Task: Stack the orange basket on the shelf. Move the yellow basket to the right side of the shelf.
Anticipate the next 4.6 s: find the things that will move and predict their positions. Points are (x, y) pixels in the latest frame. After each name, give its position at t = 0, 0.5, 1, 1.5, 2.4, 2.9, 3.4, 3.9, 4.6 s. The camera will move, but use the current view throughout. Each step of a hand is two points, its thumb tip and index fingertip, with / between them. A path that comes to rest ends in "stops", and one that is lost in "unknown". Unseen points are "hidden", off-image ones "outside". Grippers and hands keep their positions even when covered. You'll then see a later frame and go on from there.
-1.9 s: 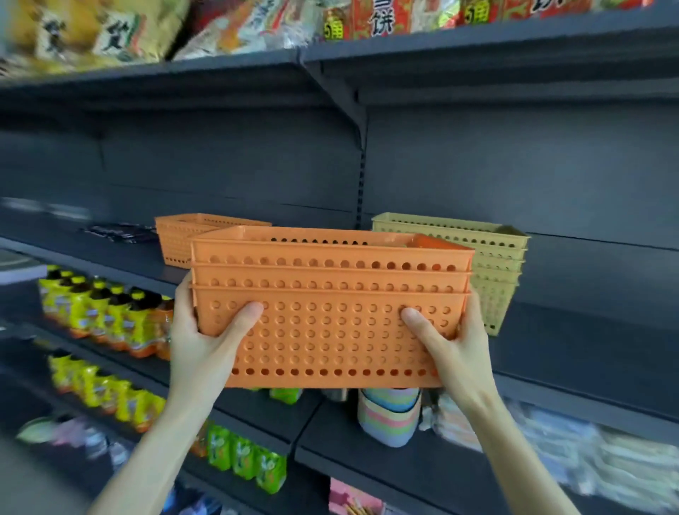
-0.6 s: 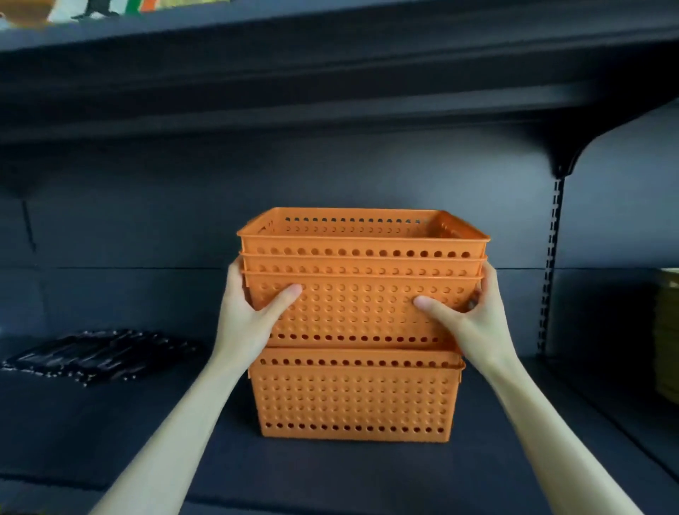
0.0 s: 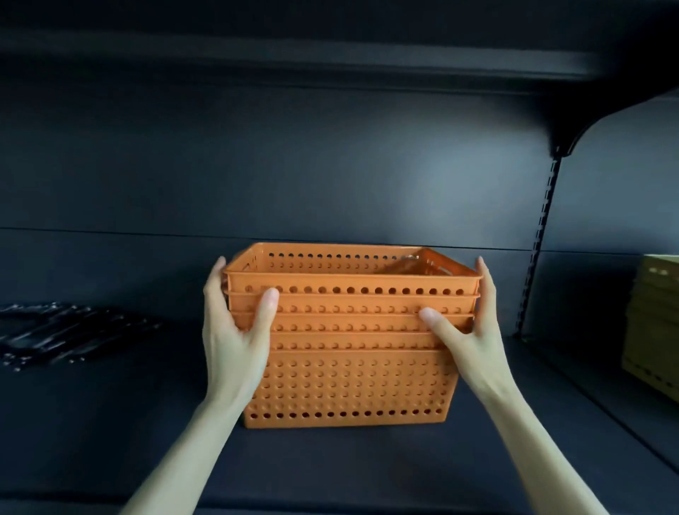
orange perforated basket stack: (352, 313) (349, 310) (336, 297) stops
orange perforated basket stack: (350, 384) (351, 384) (335, 348) stops
yellow perforated basket stack: (654, 324) (654, 324) (654, 324) (654, 324) (660, 339) (644, 335) outside outside outside
left hand: (270, 292)/(223, 255) (270, 296)/(238, 270) (446, 391)/(431, 379) outside outside outside outside outside outside
right hand: (415, 311)/(472, 254) (423, 311)/(468, 261) (579, 371)/(574, 342) outside outside outside outside outside outside

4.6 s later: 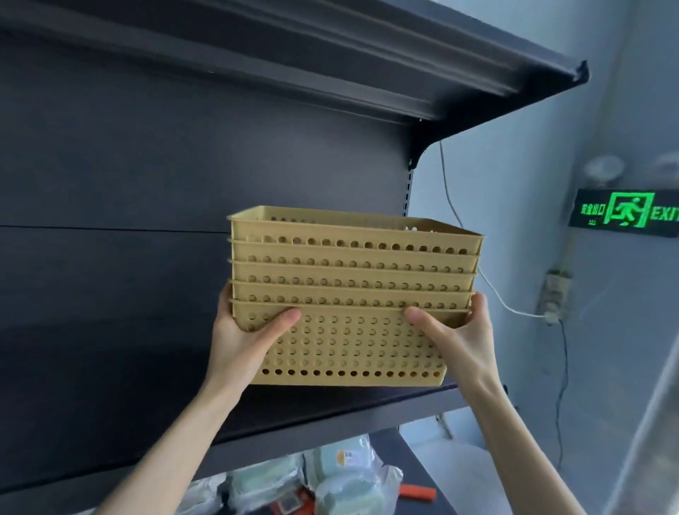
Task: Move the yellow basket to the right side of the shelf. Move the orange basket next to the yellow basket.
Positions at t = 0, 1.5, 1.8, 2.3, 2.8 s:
yellow perforated basket stack: (352, 299) (361, 284) stops
left hand: (307, 319)/(264, 279) (356, 294)/(331, 245) (356, 293)/(333, 244) (341, 286)/(332, 285) outside
right hand: (403, 316)/(441, 288) (406, 283)/(434, 236) (401, 285)/(437, 237) (414, 276)/(412, 266) (92, 392)/(101, 367)

